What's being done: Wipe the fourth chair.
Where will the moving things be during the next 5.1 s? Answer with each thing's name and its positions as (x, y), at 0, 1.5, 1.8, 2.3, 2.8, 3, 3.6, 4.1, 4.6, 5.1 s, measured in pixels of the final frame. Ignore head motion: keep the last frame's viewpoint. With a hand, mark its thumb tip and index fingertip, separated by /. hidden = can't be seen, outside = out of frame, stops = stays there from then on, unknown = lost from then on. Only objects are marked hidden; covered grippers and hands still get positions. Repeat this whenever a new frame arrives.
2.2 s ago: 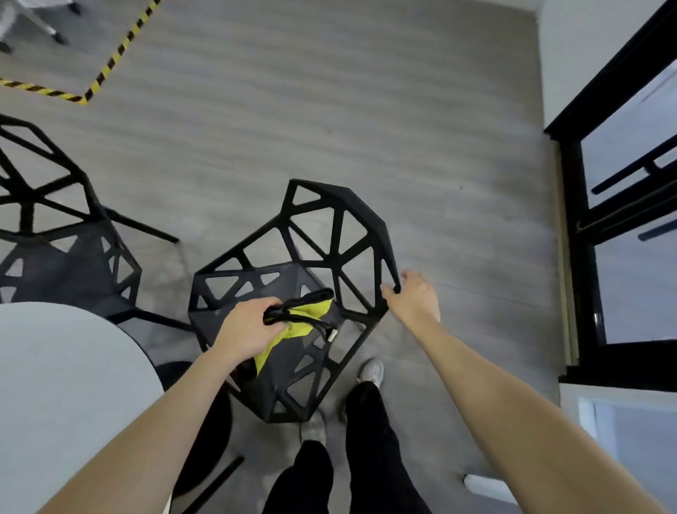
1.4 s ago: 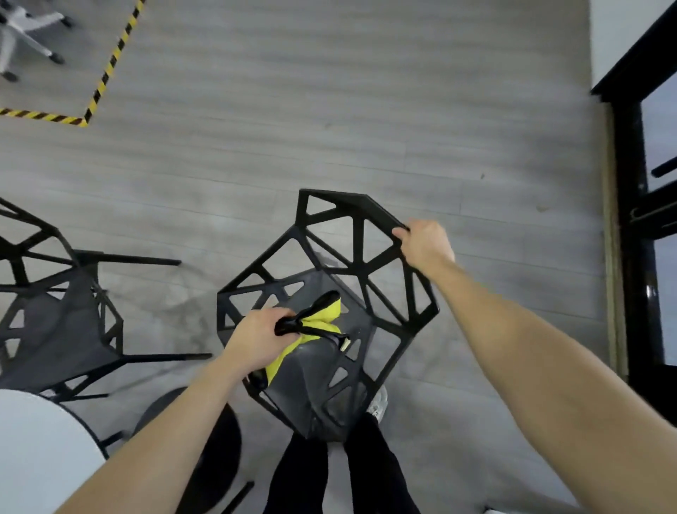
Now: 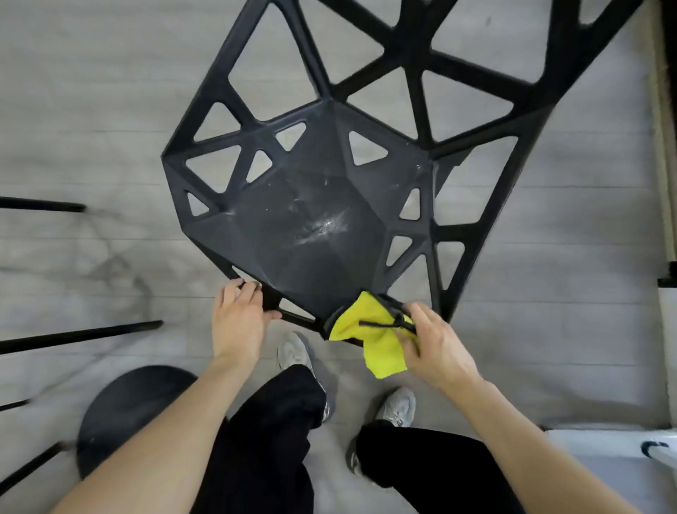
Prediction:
black geometric cutout chair: (349, 175) (413, 175) (406, 174) (403, 171) (412, 180) (409, 178) (402, 138) (413, 154) (406, 173) (402, 173)
yellow and gray cleaning cloth: (370, 332) (341, 251) (336, 205) (336, 201) (353, 161) (363, 234) (421, 158) (403, 179) (347, 158) (338, 163)
left hand: (278, 315)/(254, 302) (242, 144)/(226, 124) (241, 144)/(225, 123) (241, 150)/(228, 128) (242, 170)/(227, 150) (243, 173)/(226, 154) (243, 174)/(226, 156) (243, 174)/(226, 156) (238, 169)/(224, 150) (223, 175)/(234, 176)
right hand: (402, 334)/(404, 323) (333, 250)/(328, 212) (316, 211)/(322, 173) (316, 208)/(320, 170) (332, 170)/(345, 142) (347, 247)/(346, 214) (386, 166)/(408, 132) (373, 195)/(378, 161) (326, 175)/(332, 134) (321, 180)/(337, 132)

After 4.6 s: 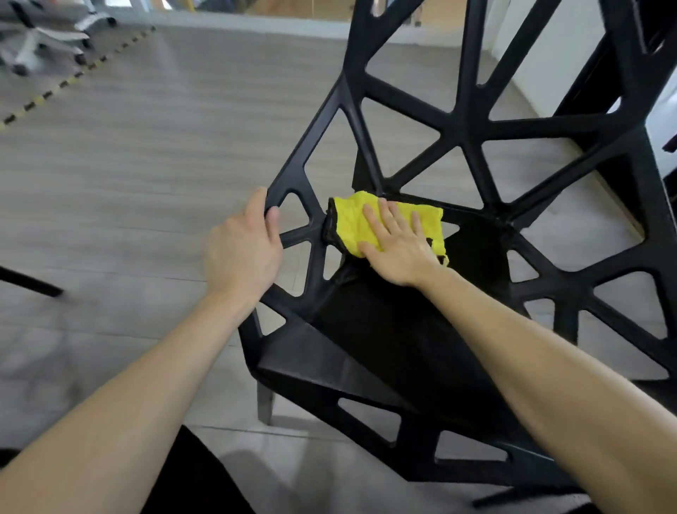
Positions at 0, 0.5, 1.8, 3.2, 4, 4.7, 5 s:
black geometric cutout chair: (460, 228) (459, 223) (446, 209) (445, 199) (426, 204) (417, 213) (416, 213)
yellow and gray cleaning cloth: (383, 228) (374, 230) (315, 221) (268, 166) (235, 255) (255, 311) (303, 341)
left hand: (268, 208)/(257, 191) (250, 210)/(260, 219) (235, 214)/(245, 231) (229, 261)/(251, 269) (247, 314)/(264, 306) (235, 322)/(266, 312) (229, 260)/(261, 276)
right hand: (359, 241)/(367, 206) (355, 243)/(373, 203) (342, 231)/(314, 210) (293, 195)/(275, 166) (262, 265)/(233, 244) (281, 314)/(244, 306) (292, 345)/(325, 291)

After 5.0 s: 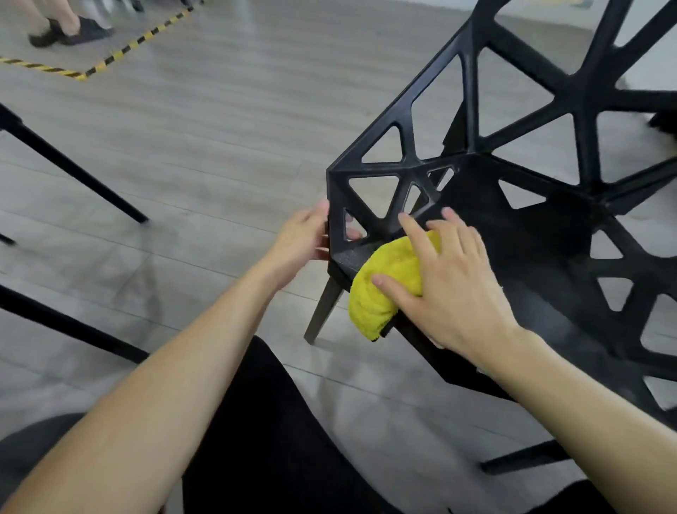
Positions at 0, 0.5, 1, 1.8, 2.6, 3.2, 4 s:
black geometric cutout chair: (518, 178) (523, 214) (571, 222) (629, 199) (575, 200) (573, 189) (571, 193)
yellow and gray cleaning cloth: (389, 281) (435, 329) (444, 304) outside (479, 265) (611, 324) (599, 240)
left hand: (322, 200)/(347, 221) (331, 208)/(343, 235) (368, 219)/(380, 237) (455, 204)/(441, 221) (398, 199)/(390, 209) (551, 233)/(538, 221) (548, 239)/(548, 224)
right hand: (384, 279)/(413, 240) (422, 349)/(455, 291) (434, 334)/(449, 277) (676, 307)/outside (462, 272)/(481, 240) (606, 315)/(611, 286) (589, 231)/(611, 220)

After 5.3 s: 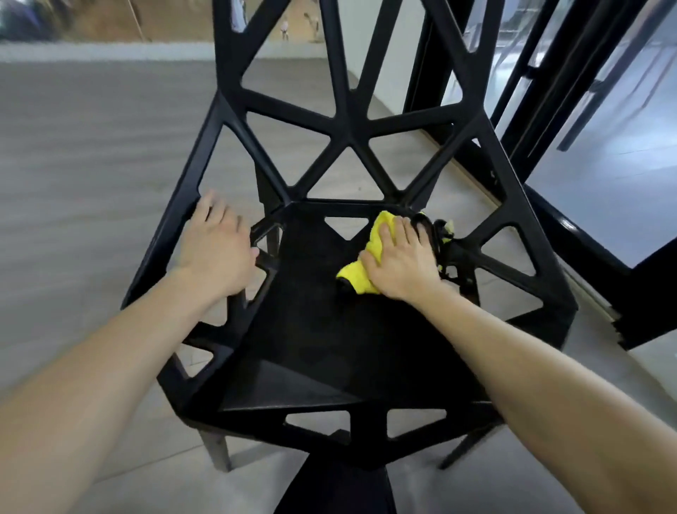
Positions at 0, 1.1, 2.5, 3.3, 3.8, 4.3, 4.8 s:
black geometric cutout chair: (344, 244) (350, 257) (348, 232) (325, 170) (327, 212) (324, 223) (346, 240)
yellow and gray cleaning cloth: (379, 252) (280, 364) (278, 257) (199, 136) (205, 168) (217, 273) (260, 258)
left hand: (259, 245)/(242, 220) (233, 280)/(220, 276) (156, 214)/(160, 196) (150, 224)/(166, 205) (119, 238)/(172, 252) (109, 236)/(153, 266) (130, 220)/(163, 270)
right hand: (364, 253)/(389, 230) (265, 380)/(259, 323) (271, 264)/(271, 225) (198, 112)/(189, 91) (195, 162)/(203, 143) (250, 304)/(202, 280) (272, 279)/(246, 259)

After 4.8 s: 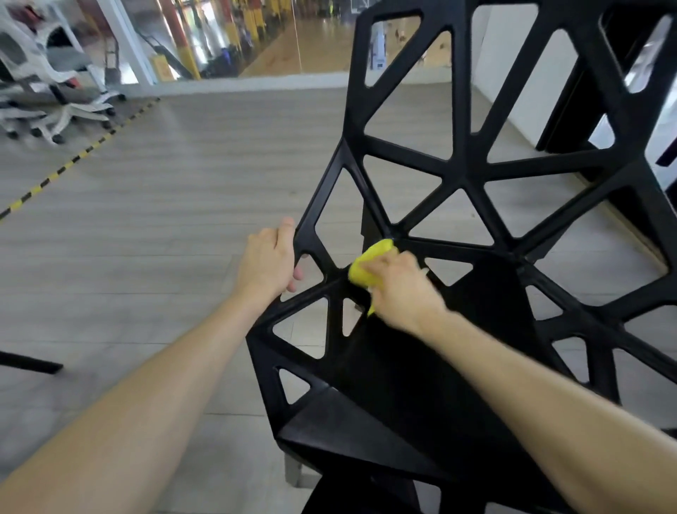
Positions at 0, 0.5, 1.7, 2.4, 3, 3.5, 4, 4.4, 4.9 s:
black geometric cutout chair: (465, 260) (466, 263) (483, 273) (518, 343) (518, 343) (518, 343) (489, 273) (533, 304) (518, 299)
yellow and gray cleaning cloth: (370, 265) (319, 239) (408, 303) (428, 331) (496, 245) (650, 255) (643, 314) (639, 259) (623, 249)
left hand: (284, 218)/(296, 260) (278, 229)/(295, 252) (298, 225)/(305, 245) (406, 345)/(387, 331) (555, 182)/(577, 151) (675, 174)/(663, 159) (552, 177)/(537, 158) (587, 197)/(581, 210) (570, 189)/(560, 207)
right hand: (377, 286)/(358, 264) (333, 225)/(316, 196) (416, 297)/(410, 272) (443, 349)/(448, 319) (540, 198)/(543, 200) outside (665, 276)/outside (670, 232)/outside (657, 212)/(670, 222)

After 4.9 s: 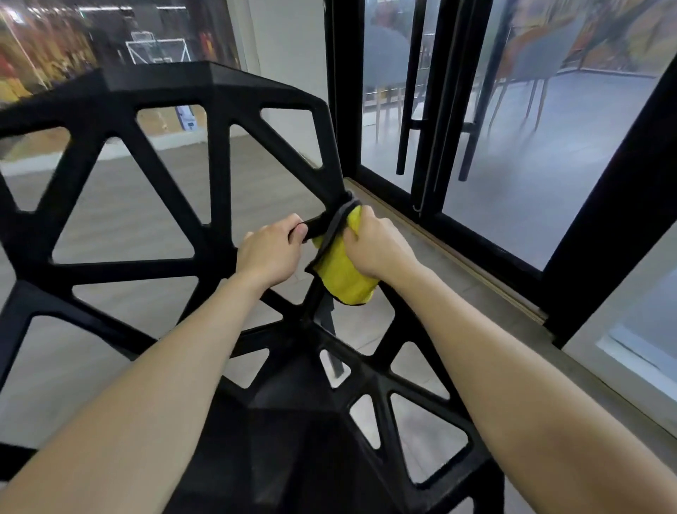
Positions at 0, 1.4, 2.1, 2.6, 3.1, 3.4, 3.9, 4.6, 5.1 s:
black geometric cutout chair: (254, 339) (246, 344) (238, 337) (211, 369) (205, 331) (196, 325) (206, 320) (210, 319) (235, 329)
yellow and gray cleaning cloth: (344, 258) (421, 380) (413, 353) (363, 320) (304, 246) (284, 272) (297, 233) (344, 215) (321, 191)
left hand: (296, 223)/(299, 237) (336, 287)/(335, 281) (366, 300)/(363, 315) (266, 323)/(271, 309) (210, 256)/(215, 213) (222, 266)/(216, 219) (203, 271)/(211, 225) (215, 275)/(218, 220) (227, 287)/(228, 240)
right hand: (348, 226)/(361, 229) (443, 361)/(446, 358) (441, 353)/(438, 346) (356, 352)/(351, 342) (333, 235)/(298, 212) (294, 291)/(295, 288) (311, 226)/(309, 229) (368, 222)/(353, 219) (311, 237)/(287, 210)

